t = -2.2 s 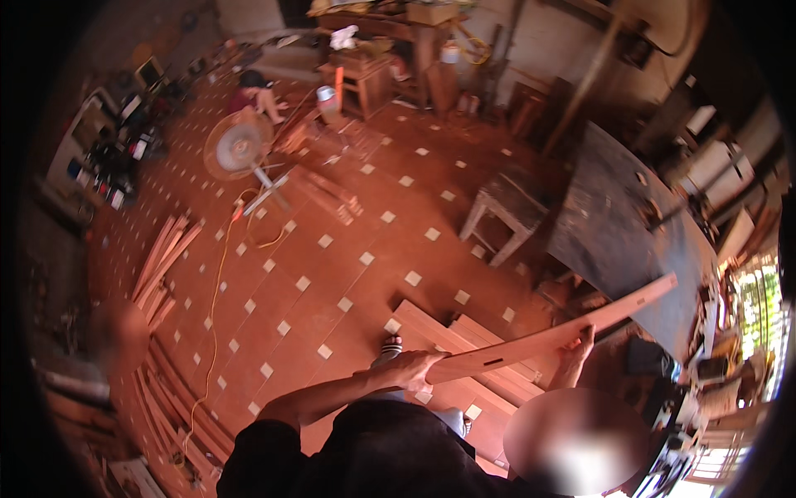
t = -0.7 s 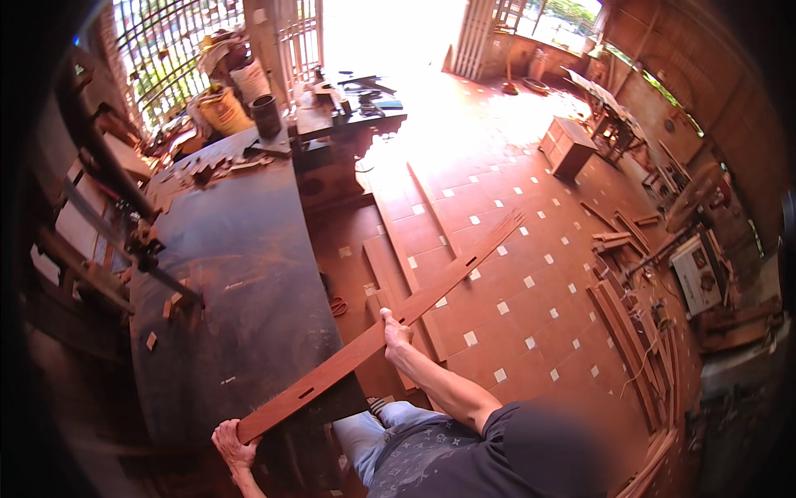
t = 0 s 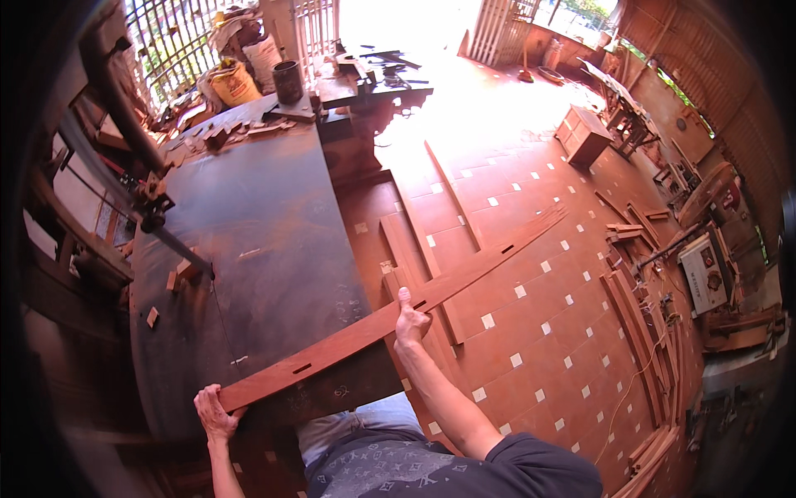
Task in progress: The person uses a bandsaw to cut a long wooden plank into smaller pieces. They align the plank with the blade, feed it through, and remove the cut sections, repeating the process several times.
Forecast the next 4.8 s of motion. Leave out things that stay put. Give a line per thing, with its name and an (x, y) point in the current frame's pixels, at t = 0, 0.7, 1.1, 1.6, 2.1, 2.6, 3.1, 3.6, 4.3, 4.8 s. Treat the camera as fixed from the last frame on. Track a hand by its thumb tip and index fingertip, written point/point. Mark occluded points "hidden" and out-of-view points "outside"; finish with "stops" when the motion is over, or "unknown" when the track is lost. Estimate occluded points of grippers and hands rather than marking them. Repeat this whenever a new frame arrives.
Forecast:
long wooden plank with slots: (396, 316) (357, 336) (331, 347) (326, 273) (310, 251) (299, 253) stops
left hand: (248, 404)/(220, 391) (218, 410)/(209, 401) (212, 407)/(209, 407) (215, 325)/(212, 326) (205, 301)/(202, 300) (204, 301)/(202, 300) (203, 298)/(204, 299) stops
right hand: (403, 287)/(408, 297) (431, 272)/(434, 282) (439, 279)/(427, 282) (443, 213)/(436, 216) (428, 193)/(423, 198) (409, 201)/(402, 201) (407, 199)/(402, 198) stops

